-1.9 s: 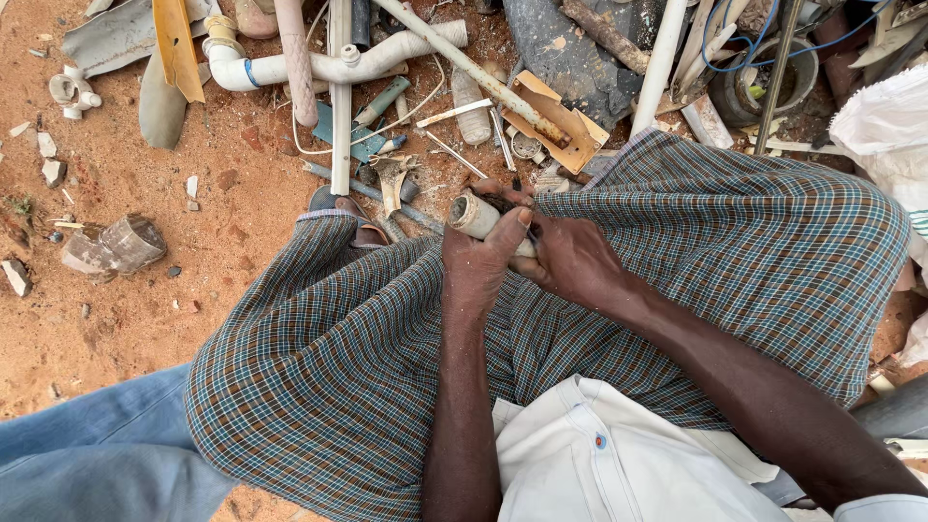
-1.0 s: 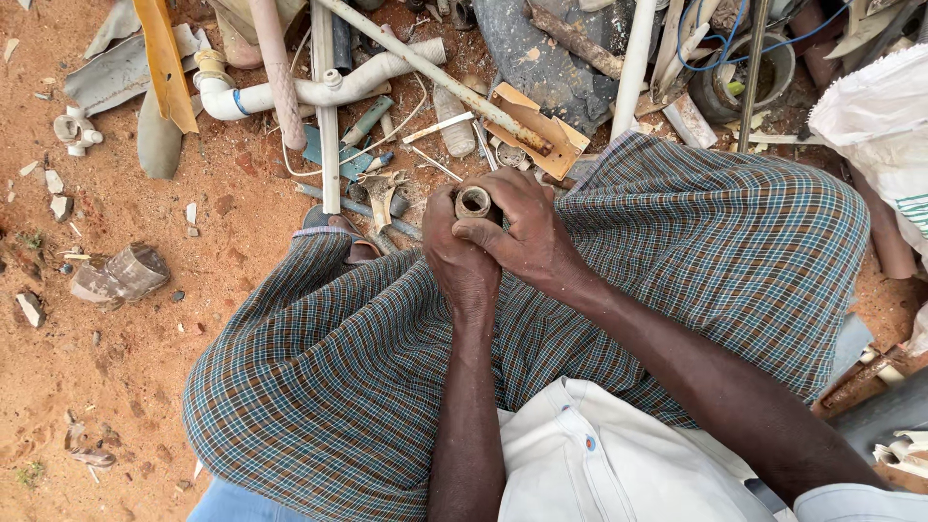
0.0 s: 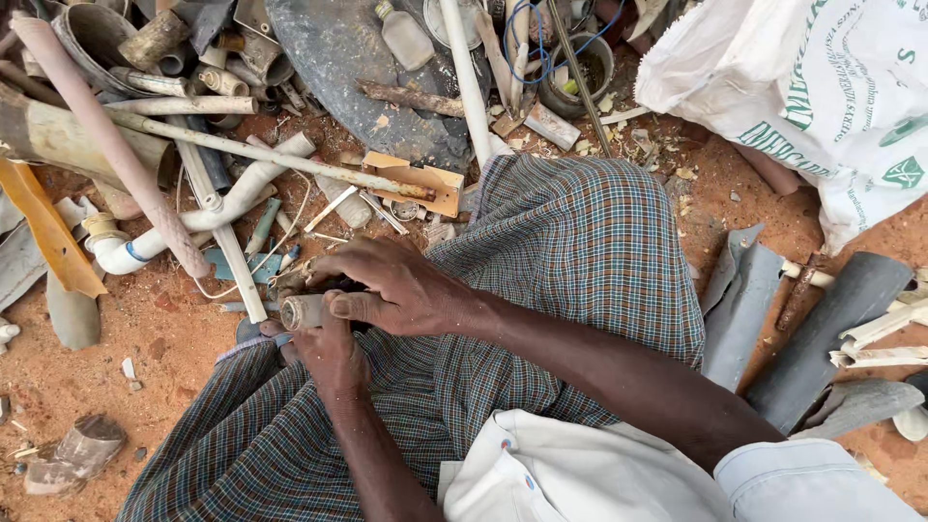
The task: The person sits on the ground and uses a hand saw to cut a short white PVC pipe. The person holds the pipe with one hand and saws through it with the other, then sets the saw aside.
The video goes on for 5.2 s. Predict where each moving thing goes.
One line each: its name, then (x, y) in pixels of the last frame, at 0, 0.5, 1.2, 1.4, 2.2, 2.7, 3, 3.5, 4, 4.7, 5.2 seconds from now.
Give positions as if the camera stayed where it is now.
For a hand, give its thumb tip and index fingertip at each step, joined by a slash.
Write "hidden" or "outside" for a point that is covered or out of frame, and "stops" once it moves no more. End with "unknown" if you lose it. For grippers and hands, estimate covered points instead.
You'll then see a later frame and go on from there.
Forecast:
short pipe fitting with black wrapping: (316, 310) (311, 350) (354, 324) (335, 328) (325, 283) (320, 254) (320, 252) (329, 266) (329, 266) (351, 262) (346, 264)
split white PVC pipe piece: hidden hidden hidden hidden hidden hidden (391, 251) (391, 251) (381, 241) (308, 228) (310, 225)
left hand: (336, 289)/(321, 273) (323, 357)/(301, 278) (330, 323)/(337, 279) (297, 330)/(318, 286) (321, 276)/(294, 280) (326, 257)/(299, 258) (328, 254)/(298, 254) (331, 266)/(308, 269) (331, 264)/(306, 267) (346, 265)/(329, 268) (344, 264)/(346, 268)
right hand: (336, 313)/(316, 270) (335, 369)/(305, 322) (364, 345)/(362, 344) (343, 362)/(338, 346) (353, 234)/(347, 206) (433, 187)/(434, 172) (460, 338)/(456, 339) (457, 232)/(463, 221) (432, 229)/(442, 229) (377, 172)/(384, 176) (368, 188)/(379, 163)

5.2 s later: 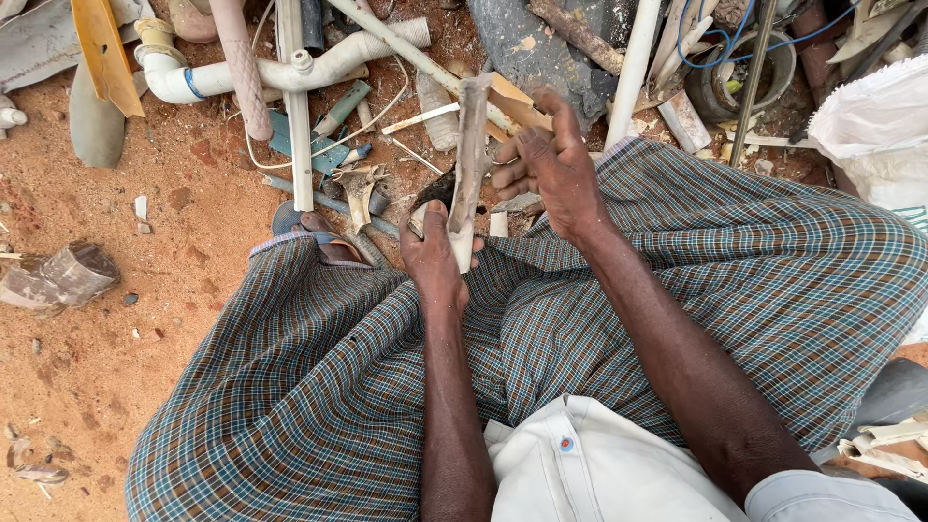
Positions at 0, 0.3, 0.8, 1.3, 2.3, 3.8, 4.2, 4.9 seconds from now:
short pipe fitting with black wrapping: (431, 203) (422, 206) (420, 209) (419, 208) (425, 207) (460, 227) stops
split white PVC pipe piece: (468, 171) (448, 169) (432, 162) (526, 30) (528, 58) (404, 244) (413, 256) (409, 251)
left hand: (440, 207)/(429, 208) (423, 214)/(409, 217) (419, 212)/(403, 216) (425, 213)/(400, 213) (443, 215)/(411, 210) (395, 242)/(391, 232) (399, 256)/(389, 251) (376, 258)/(378, 247)
right hand: (518, 140)/(527, 110) (456, 237)/(460, 194) (458, 223)/(465, 194) (572, 70)/(590, 35) (551, 124)/(553, 125) outside/(912, 241) (670, 274)/(663, 283) (675, 277)/(682, 268)

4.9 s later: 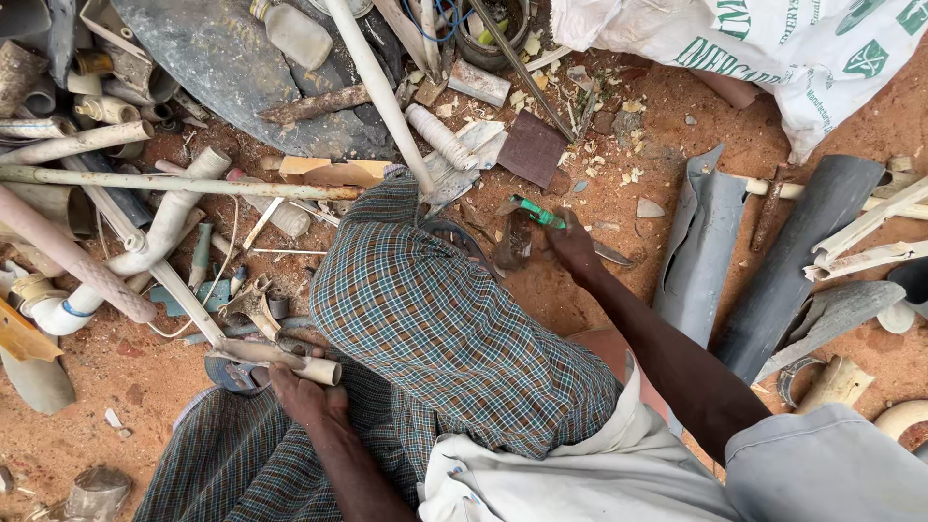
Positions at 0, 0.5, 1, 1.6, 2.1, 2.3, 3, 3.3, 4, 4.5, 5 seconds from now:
split white PVC pipe piece: (276, 360) (293, 345) (331, 289) (301, 271) (311, 276) (311, 271) (276, 290) (295, 284) (277, 292) (277, 290) (271, 285)
green-handled saw blade: (566, 228) (564, 234) (614, 188) (668, 28) (309, 220) (309, 205) (301, 277) (301, 219) (302, 309) (314, 326) (311, 307)
left hand: (275, 371)/(280, 357) (277, 361)/(293, 342) (337, 310)/(322, 286) (365, 326)/(298, 300) (350, 332)/(317, 295) (351, 325)/(314, 284) (325, 337)/(307, 306) (330, 334)/(322, 303) (279, 340)/(321, 321) (276, 347)/(333, 318) (270, 340)/(334, 316)
right hand: (546, 229)/(554, 214) (549, 240)/(557, 226) (600, 205)/(597, 201) (620, 118)/(629, 37) (317, 288)/(309, 213) (323, 267)/(316, 192) (346, 294)/(318, 241) (346, 252)/(319, 193) (336, 331)/(316, 284) (349, 343)/(332, 309) (349, 299)/(310, 280)

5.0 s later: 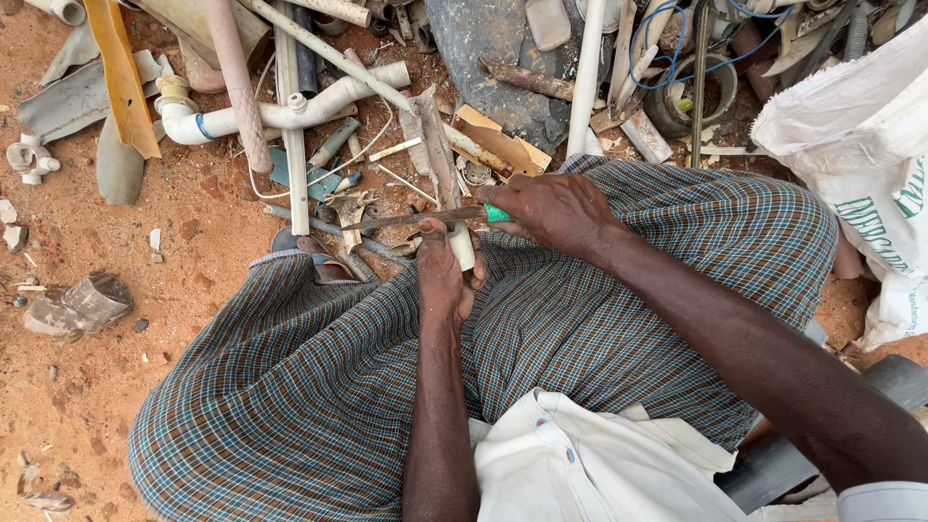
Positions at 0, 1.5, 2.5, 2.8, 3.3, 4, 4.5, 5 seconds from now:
split white PVC pipe piece: (445, 177) (408, 171) (427, 183) (439, 185) (454, 188) (483, 167) (407, 211) (312, 212)
green-handled saw blade: (464, 213) (445, 211) (450, 194) (519, 82) (470, 159) (538, 103) (483, 157) (468, 228)
left hand: (423, 219)/(469, 234) (408, 228)/(442, 222) (417, 220)/(451, 224) (422, 219)/(455, 221) (441, 217)/(467, 219) (459, 244)/(452, 204) (375, 215)/(367, 197) (220, 208)/(249, 184)
right hand: (498, 224)/(477, 191) (481, 220)/(472, 192) (474, 214)/(472, 179) (506, 115)/(516, 95) (470, 203)/(475, 181) (498, 157)/(508, 129) (473, 211)/(477, 187) (484, 282)/(479, 235)

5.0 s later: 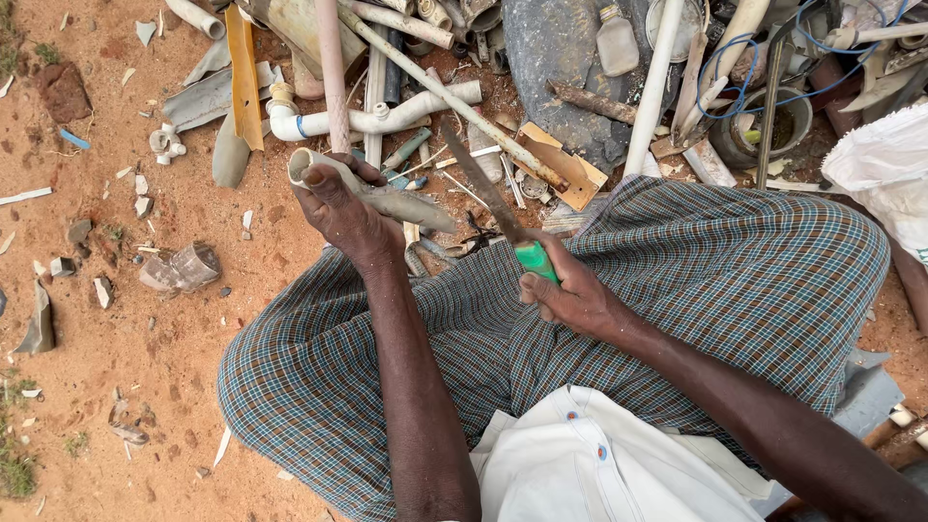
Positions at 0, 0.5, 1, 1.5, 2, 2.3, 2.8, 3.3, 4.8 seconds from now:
split white PVC pipe piece: (377, 196) (427, 192) (456, 193) (441, 193) (441, 176) (445, 175) (451, 188) (446, 194) (455, 176)
green-handled saw blade: (510, 228) (510, 248) (521, 238) (483, 203) (480, 198) (479, 90) (483, 176) (491, 217) (486, 187)
left hand: (306, 182)/(328, 167) (390, 180)/(389, 171) (435, 193)/(434, 187) (411, 193)/(417, 191) (415, 171)/(428, 179) (418, 172)/(435, 184) (421, 175)/(438, 191) (419, 175)/(434, 181) (434, 179)/(449, 191)
right hand: (520, 278)/(519, 236) (527, 302)/(532, 259) (528, 279)/(537, 241) (497, 227)/(501, 197) (499, 232)/(505, 212) (495, 146)/(502, 121) (499, 201)/(504, 183) (501, 222)/(503, 185) (495, 227)/(506, 205)

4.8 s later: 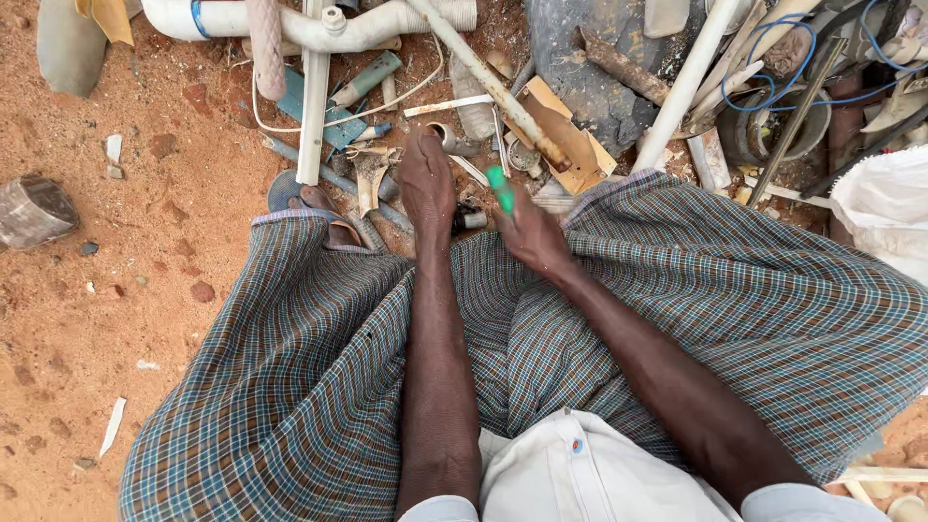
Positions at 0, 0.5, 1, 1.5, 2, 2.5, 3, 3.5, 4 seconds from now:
split white PVC pipe piece: (454, 142) (454, 146) (452, 156) (447, 167) (448, 165) (450, 163) (453, 149) (454, 141) (459, 139)
green-handled saw blade: (492, 162) (532, 123) (514, 130) (535, 130) (494, 141) (521, 128) (531, 123) (525, 121) (538, 100)
left hand: (429, 144)/(440, 158) (427, 149)/(443, 169) (410, 163)/(424, 179) (409, 171)/(420, 168) (411, 174)/(424, 195) (409, 173)/(424, 191) (412, 141)/(424, 159) (417, 132)/(435, 152) (424, 132)/(443, 150)
right hand: (499, 220)/(510, 187) (511, 190)/(524, 163) (491, 207)/(496, 191) (507, 200)/(510, 192) (484, 220)/(491, 211) (514, 205)/(525, 181) (526, 191)/(538, 175) (519, 190)/(530, 173) (530, 181)/(539, 157)

